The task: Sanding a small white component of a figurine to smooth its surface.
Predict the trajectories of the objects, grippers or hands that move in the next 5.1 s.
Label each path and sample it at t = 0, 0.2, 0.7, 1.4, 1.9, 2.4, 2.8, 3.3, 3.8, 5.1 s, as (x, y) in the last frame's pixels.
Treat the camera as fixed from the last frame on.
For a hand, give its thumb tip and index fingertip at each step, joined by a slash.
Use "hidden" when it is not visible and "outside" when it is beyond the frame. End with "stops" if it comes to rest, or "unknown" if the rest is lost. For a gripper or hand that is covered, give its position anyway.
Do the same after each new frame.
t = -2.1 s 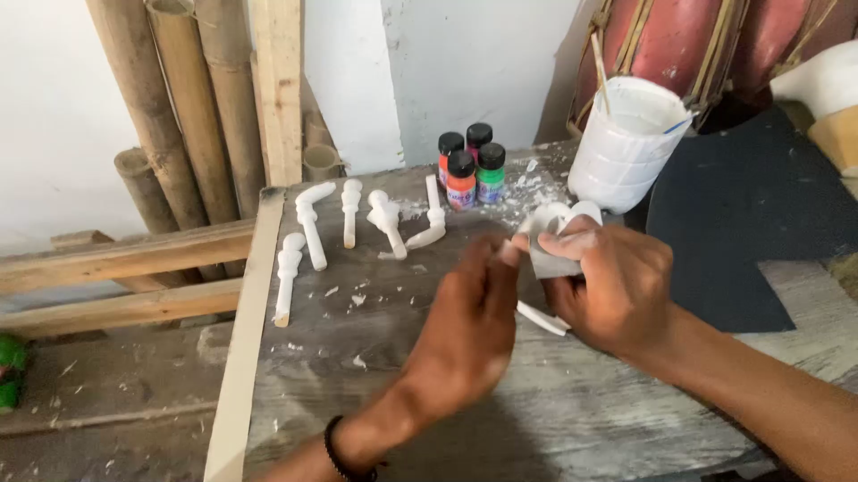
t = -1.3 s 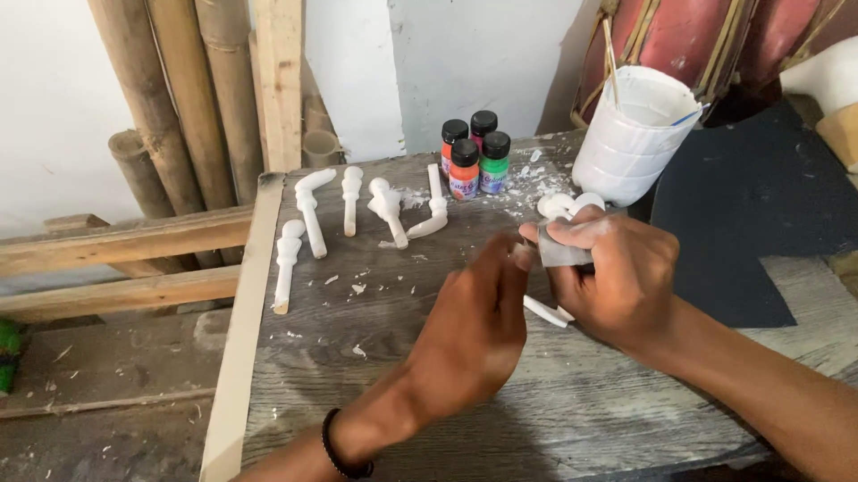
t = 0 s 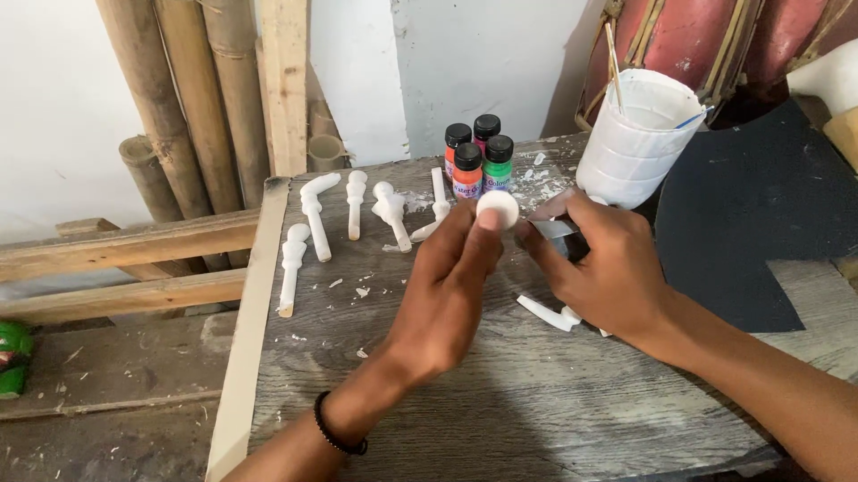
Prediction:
white carved figurine limb: (496, 212) (484, 220) (483, 214) (492, 212) (504, 235) (519, 221) (519, 213) (526, 195) (502, 218) (470, 189)
small folded gray sandpaper: (555, 232) (554, 232) (558, 228) (566, 232) (570, 234) (589, 214) (584, 215) (588, 198) (559, 238) (560, 245)
left hand: (492, 213)/(504, 244) (506, 213)/(488, 267) (467, 231)/(493, 241) (500, 229)/(492, 197) (510, 247)/(507, 220) (511, 240)/(507, 217) (510, 232)/(500, 218) (478, 204)/(466, 180) (487, 214)/(464, 180) (464, 208)/(480, 194)
right hand: (522, 229)/(538, 223) (519, 229)/(540, 220) (524, 223)/(539, 220) (524, 226)/(539, 206) (529, 229)/(535, 203) (553, 207)/(562, 191) (553, 199)/(553, 196) (561, 183)/(558, 195) (525, 230)/(522, 251) (513, 255)/(516, 253)

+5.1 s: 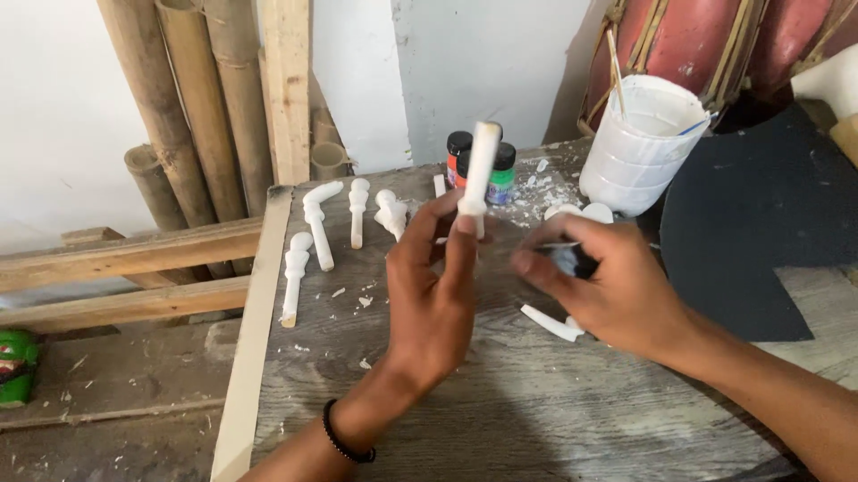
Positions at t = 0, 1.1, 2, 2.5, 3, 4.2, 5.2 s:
white carved figurine limb: (473, 198) (531, 267) (520, 271) (527, 271) (528, 275) (527, 276) (538, 271)
small folded gray sandpaper: (564, 254) (576, 258) (566, 262) (576, 261) (612, 226) (578, 264) (585, 249)
left hand: (466, 218)/(483, 203) (535, 285)/(530, 291) (529, 281)/(518, 281) (539, 286)/(529, 276) (541, 291)/(531, 264) (535, 295)/(533, 265) (567, 292)/(552, 271)
right hand: (517, 264)/(519, 262) (542, 251)/(569, 245) (532, 259)/(557, 248) (550, 253)/(569, 246) (584, 213)/(603, 219) (540, 260)/(566, 258) (561, 243)/(583, 241)

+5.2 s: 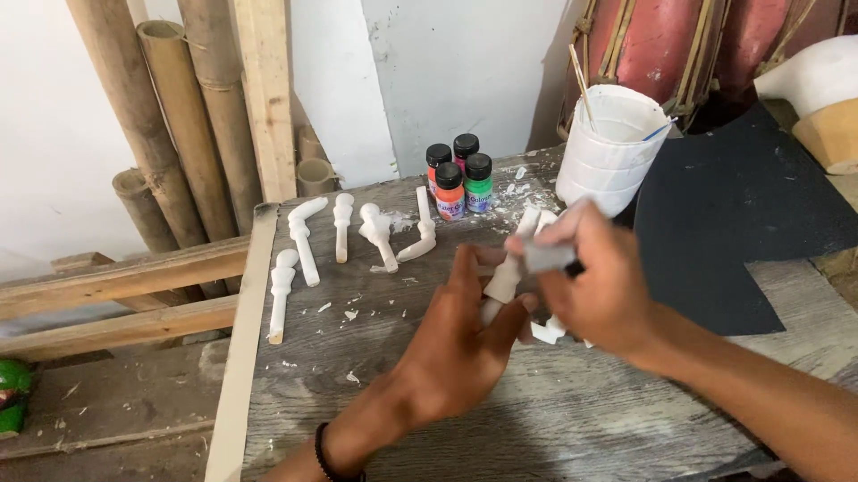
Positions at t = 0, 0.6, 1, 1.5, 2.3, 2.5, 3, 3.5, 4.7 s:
white carved figurine limb: (504, 280) (498, 285) (501, 282) (506, 276) (489, 260) (497, 247) (481, 246) (475, 233) (512, 240)
small folded gray sandpaper: (550, 256) (540, 275) (554, 254) (541, 270) (580, 206) (542, 261) (551, 262) (546, 246) (580, 214)
left hand: (531, 299)/(517, 279) (513, 307)/(490, 283) (511, 294)/(494, 277) (484, 295)/(489, 286) (510, 276)/(482, 253) (483, 257)/(475, 274) (494, 259)/(480, 245) (460, 241)/(456, 232) (500, 269)/(504, 271)
right hand: (527, 251)/(547, 248) (516, 272)/(531, 267) (526, 248)/(549, 250) (523, 260)/(539, 262) (541, 208)/(543, 195) (539, 267)/(525, 252) (505, 258)/(502, 245) (503, 249)/(495, 220) (540, 219)/(551, 204)

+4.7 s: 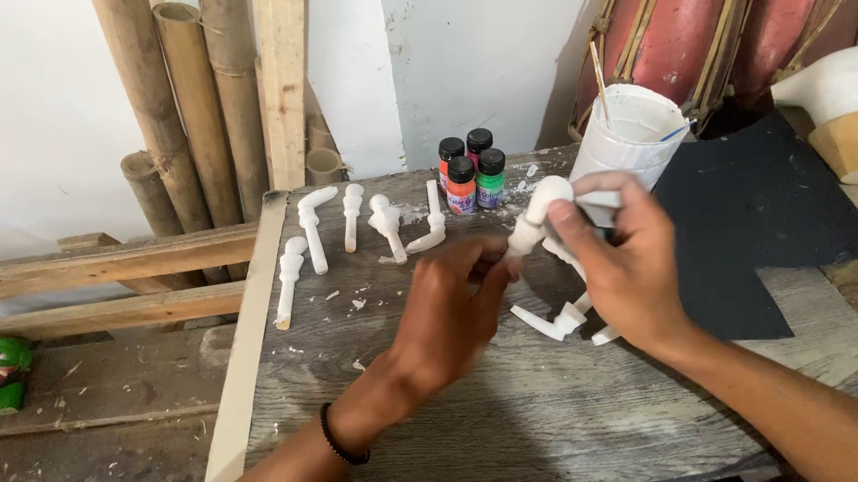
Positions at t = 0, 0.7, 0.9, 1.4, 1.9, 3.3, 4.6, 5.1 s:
white carved figurine limb: (527, 233) (546, 240) (540, 239) (547, 243) (550, 238) (542, 254) (529, 266) (535, 253)
small folded gray sandpaper: (598, 210) (555, 277) (566, 269) (558, 271) (559, 271) (577, 263) (563, 261) (577, 239)
left hand: (515, 262)/(518, 264) (526, 282)/(511, 299) (530, 278)/(513, 293) (530, 291)/(529, 284) (527, 276)/(522, 299) (527, 271)/(544, 315) (519, 264)/(537, 309) (520, 262)/(542, 306)
right hand: (557, 213)/(568, 199) (547, 262)/(552, 259) (552, 247)/(563, 245) (552, 255)/(564, 255) (536, 257)/(554, 248) (552, 248)/(573, 248) (527, 256)/(554, 258) (542, 224)/(574, 228)

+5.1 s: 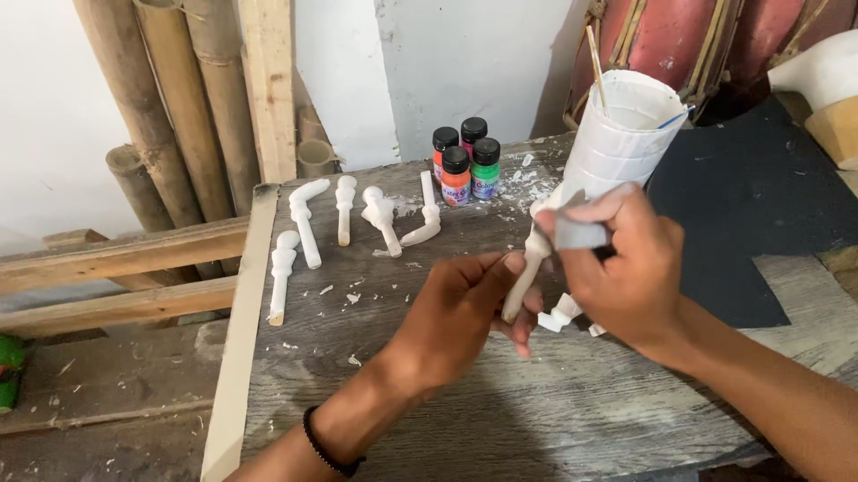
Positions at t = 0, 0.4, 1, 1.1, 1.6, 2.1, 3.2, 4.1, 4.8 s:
white carved figurine limb: (536, 248) (531, 252) (534, 235) (530, 254) (522, 261) (534, 229) (534, 230) (531, 244) (534, 243)
small folded gray sandpaper: (579, 233) (571, 246) (565, 258) (577, 240) (558, 256) (590, 214) (554, 256) (571, 243) (580, 232)
left hand: (520, 257)/(543, 302) (521, 259)/(537, 309) (541, 282)/(533, 287) (545, 283)/(524, 287) (523, 281)/(514, 286) (518, 263)/(511, 261) (514, 282)/(507, 302) (521, 285)/(509, 295) (517, 283)/(513, 264)
right hand: (543, 217)/(575, 221) (540, 237)/(564, 242) (539, 247)/(556, 243) (560, 219)/(571, 226) (542, 241)/(554, 239) (566, 193)/(560, 200) (529, 250)/(550, 243) (559, 222)/(574, 226) (552, 208)/(584, 216)

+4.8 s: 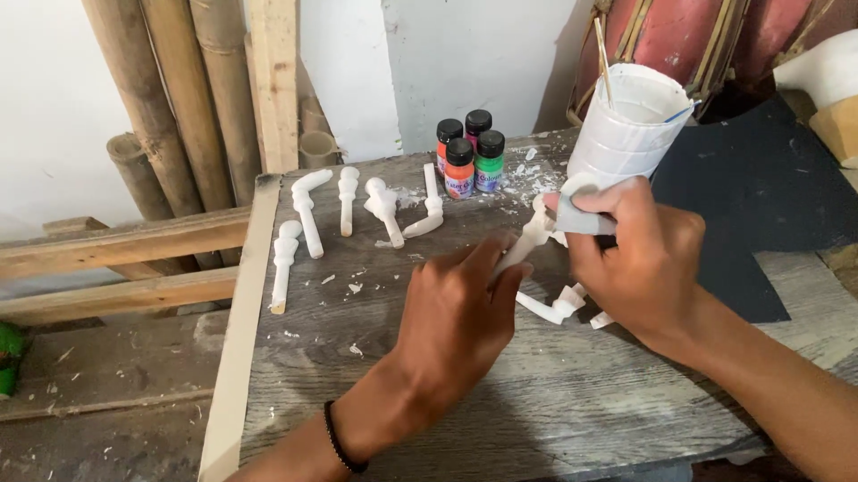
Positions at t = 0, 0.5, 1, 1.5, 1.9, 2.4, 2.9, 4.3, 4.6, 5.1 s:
white carved figurine limb: (536, 230) (533, 230) (526, 229) (527, 247) (530, 243) (532, 248) (528, 248) (510, 244) (511, 251) (505, 259)
small folded gray sandpaper: (583, 220) (567, 229) (598, 202) (574, 243) (578, 227) (577, 230) (573, 231) (564, 238) (562, 241) (542, 258)
left hand: (519, 270)/(515, 251) (516, 268)/(508, 265) (516, 265)/(516, 243) (529, 266)/(531, 292) (535, 263)/(539, 290) (540, 269)/(540, 289) (531, 266)/(531, 290) (523, 275)/(519, 237) (518, 275)/(521, 242) (496, 269)/(510, 243)
right hand: (555, 195)/(587, 203) (559, 211)/(570, 210) (564, 189)/(556, 192) (553, 228)/(560, 213) (562, 210)/(574, 212) (573, 213)/(575, 215) (572, 215)/(568, 214) (536, 225)/(552, 222) (534, 231)/(551, 224) (527, 249)/(538, 237)

